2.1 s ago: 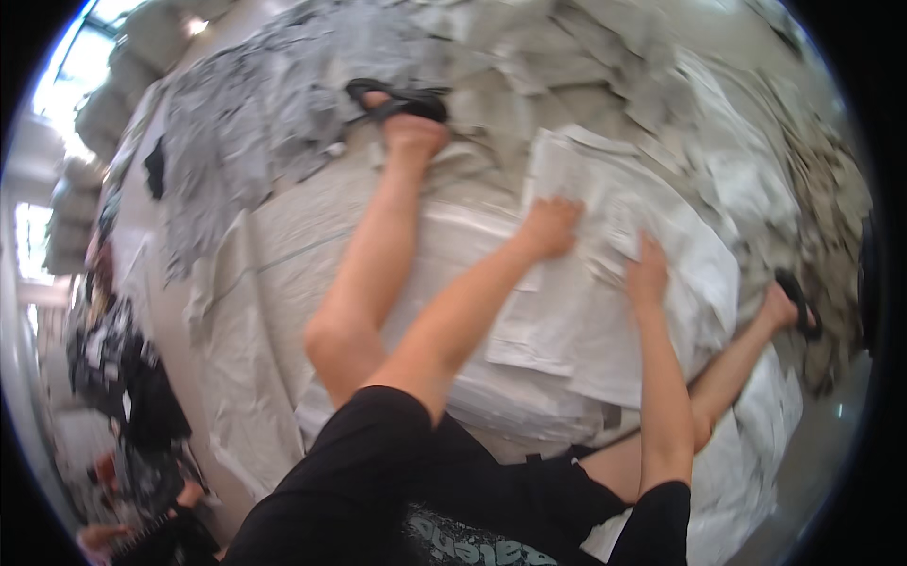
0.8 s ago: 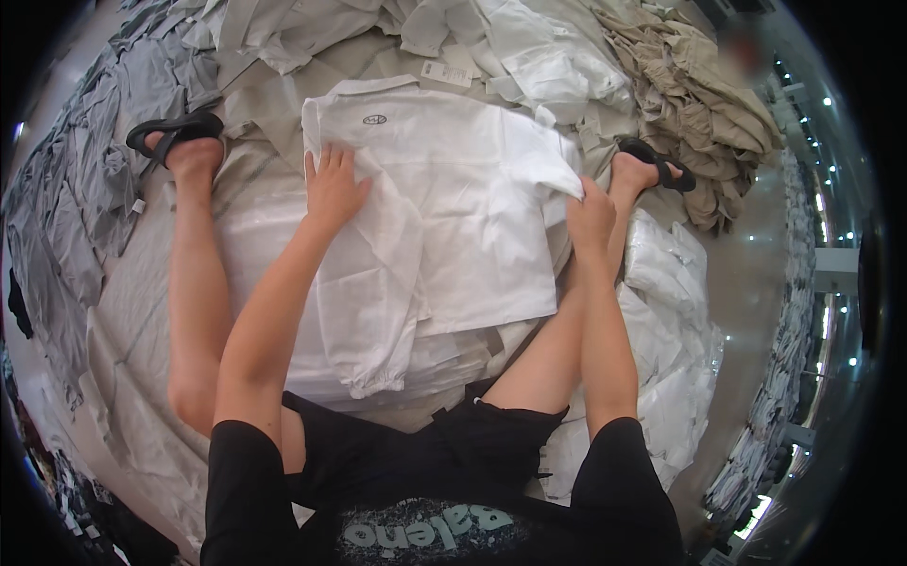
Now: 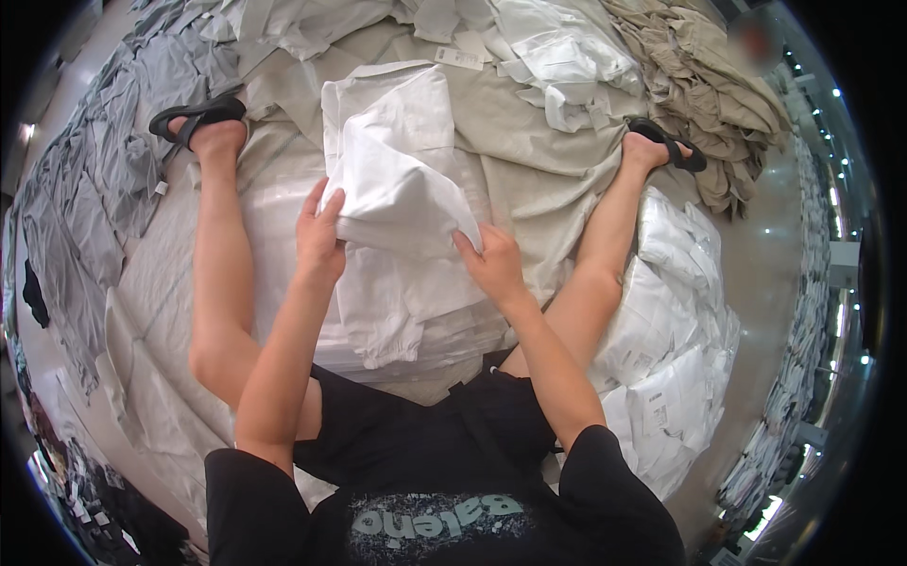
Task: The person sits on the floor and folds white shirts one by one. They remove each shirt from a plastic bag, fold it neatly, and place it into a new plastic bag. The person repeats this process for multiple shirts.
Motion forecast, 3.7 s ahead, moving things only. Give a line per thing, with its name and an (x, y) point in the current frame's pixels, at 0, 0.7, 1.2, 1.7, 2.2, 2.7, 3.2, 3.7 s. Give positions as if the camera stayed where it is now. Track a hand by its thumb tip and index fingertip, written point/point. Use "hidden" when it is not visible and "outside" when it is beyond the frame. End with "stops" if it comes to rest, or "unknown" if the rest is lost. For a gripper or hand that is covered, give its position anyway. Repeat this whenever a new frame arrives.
white collared shirt: (401, 205) (400, 214) (398, 219) (392, 217) (386, 210) (380, 213) (377, 276) (375, 269)
left hand: (339, 189)/(329, 179) (381, 229)/(369, 219) (386, 243)/(378, 228) (374, 250)/(372, 266) (399, 230)/(396, 196) (394, 239)/(395, 211) (311, 270)/(327, 259) (349, 247)/(335, 210)
right hand: (449, 247)/(459, 227) (448, 294)/(451, 279) (432, 312)/(417, 292) (376, 190)/(380, 157) (431, 99)/(446, 90) (450, 208)/(444, 187) (465, 310)/(439, 300) (371, 262)/(373, 228)

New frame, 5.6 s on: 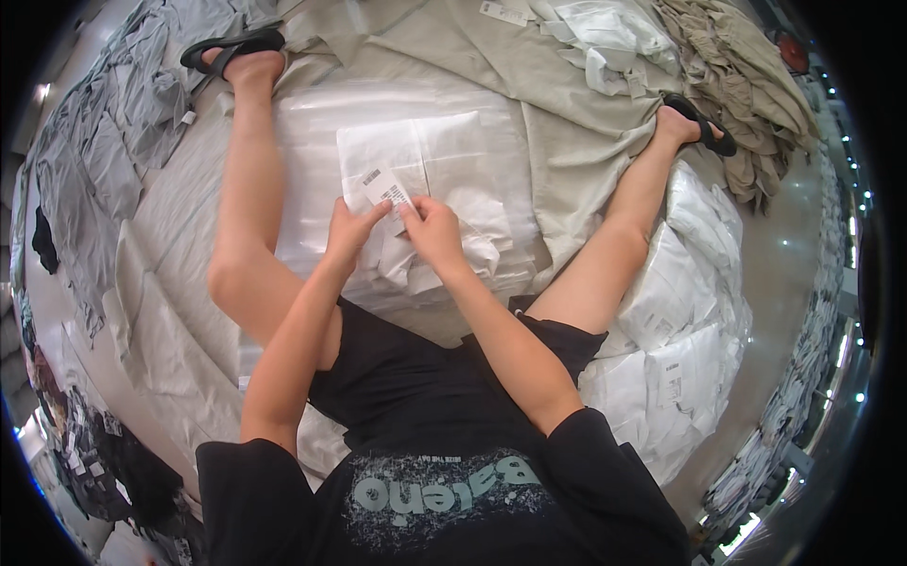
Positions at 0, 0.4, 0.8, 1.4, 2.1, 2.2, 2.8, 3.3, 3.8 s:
white collared shirt: (421, 191) (421, 195) (422, 203) (430, 183) (424, 171) (426, 174) (605, 192) (532, 199) (513, 210)
clear plastic bag: hidden hidden hidden hidden (370, 195) (370, 195) (370, 195) (370, 195) (382, 178)
left hand: (385, 197)/(370, 196) (390, 211)/(376, 203) (380, 216)/(369, 207) (396, 219)/(379, 207) (470, 259)/(456, 221) (461, 261)/(459, 224) (419, 242)/(420, 225) (445, 221)/(441, 220) (451, 225)/(449, 213)
right hand: (403, 205)/(410, 195) (461, 193)/(495, 169) (458, 201)/(477, 189) (422, 215)/(456, 184) (430, 208)/(455, 177) (443, 206)/(456, 181) (590, 216)/(567, 203) (562, 214)/(536, 197) (525, 227)/(502, 214)

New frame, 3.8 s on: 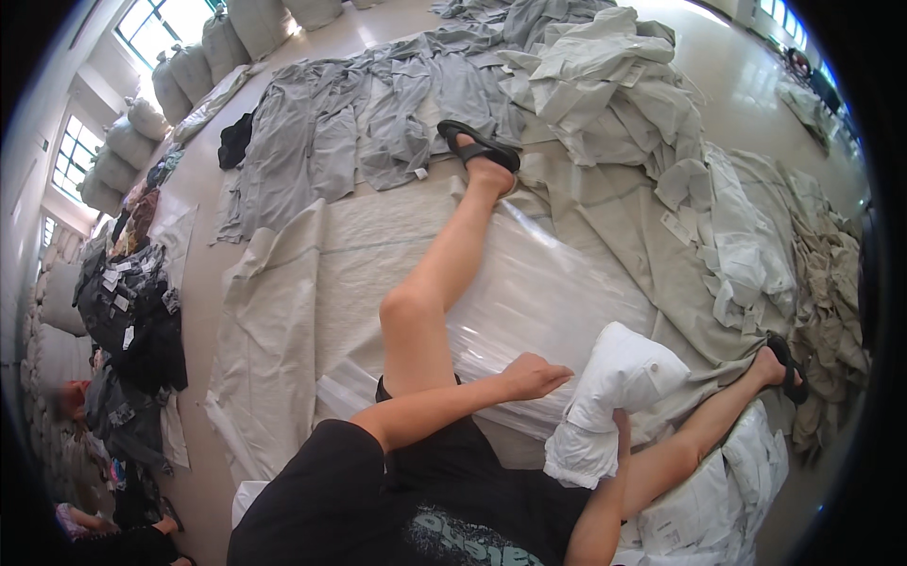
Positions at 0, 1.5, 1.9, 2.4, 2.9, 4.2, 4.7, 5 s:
white collared shirt: (612, 393) (590, 397) (588, 394) (628, 383) (638, 418) (571, 392) (565, 368) (566, 374)
clear plastic bag: (539, 318) (537, 322) (536, 318) (538, 328) (538, 328) (550, 328) (566, 322) (564, 320)
left hand: (564, 380)/(567, 372) (564, 400)/(567, 396) (558, 394)/(563, 400) (492, 369)/(509, 369) (515, 410)/(526, 393) (516, 372)/(531, 356) (551, 388)/(575, 379) (561, 363)/(596, 349)
right hand: (614, 410)/(602, 393) (595, 415)/(588, 394) (586, 419)/(593, 388) (612, 421)/(619, 389) (628, 449)/(629, 417) (575, 415)/(588, 411) (561, 396)/(575, 401) (574, 382)/(571, 378)

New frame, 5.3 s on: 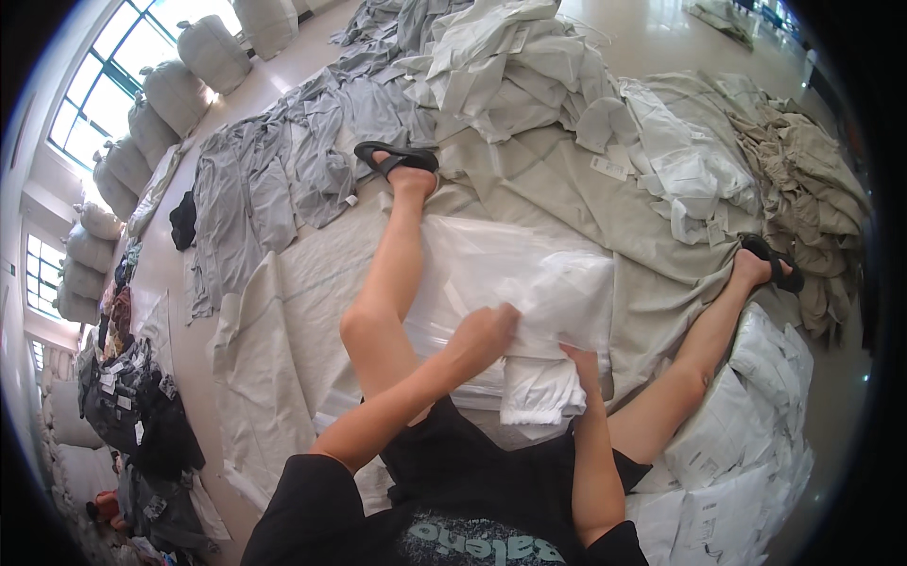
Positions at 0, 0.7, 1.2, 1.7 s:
white collared shirt: (553, 333) (561, 300) (560, 285) (549, 286)
clear plastic bag: (539, 297) (563, 287) (557, 285) (551, 287)
left hand: (511, 324)/(510, 317) (500, 358)/(497, 337) (515, 355)/(512, 353) (522, 362)/(518, 358)
right hand: (558, 343)/(558, 332) (559, 307)/(583, 315) (546, 288)/(585, 280) (536, 320)/(542, 288)

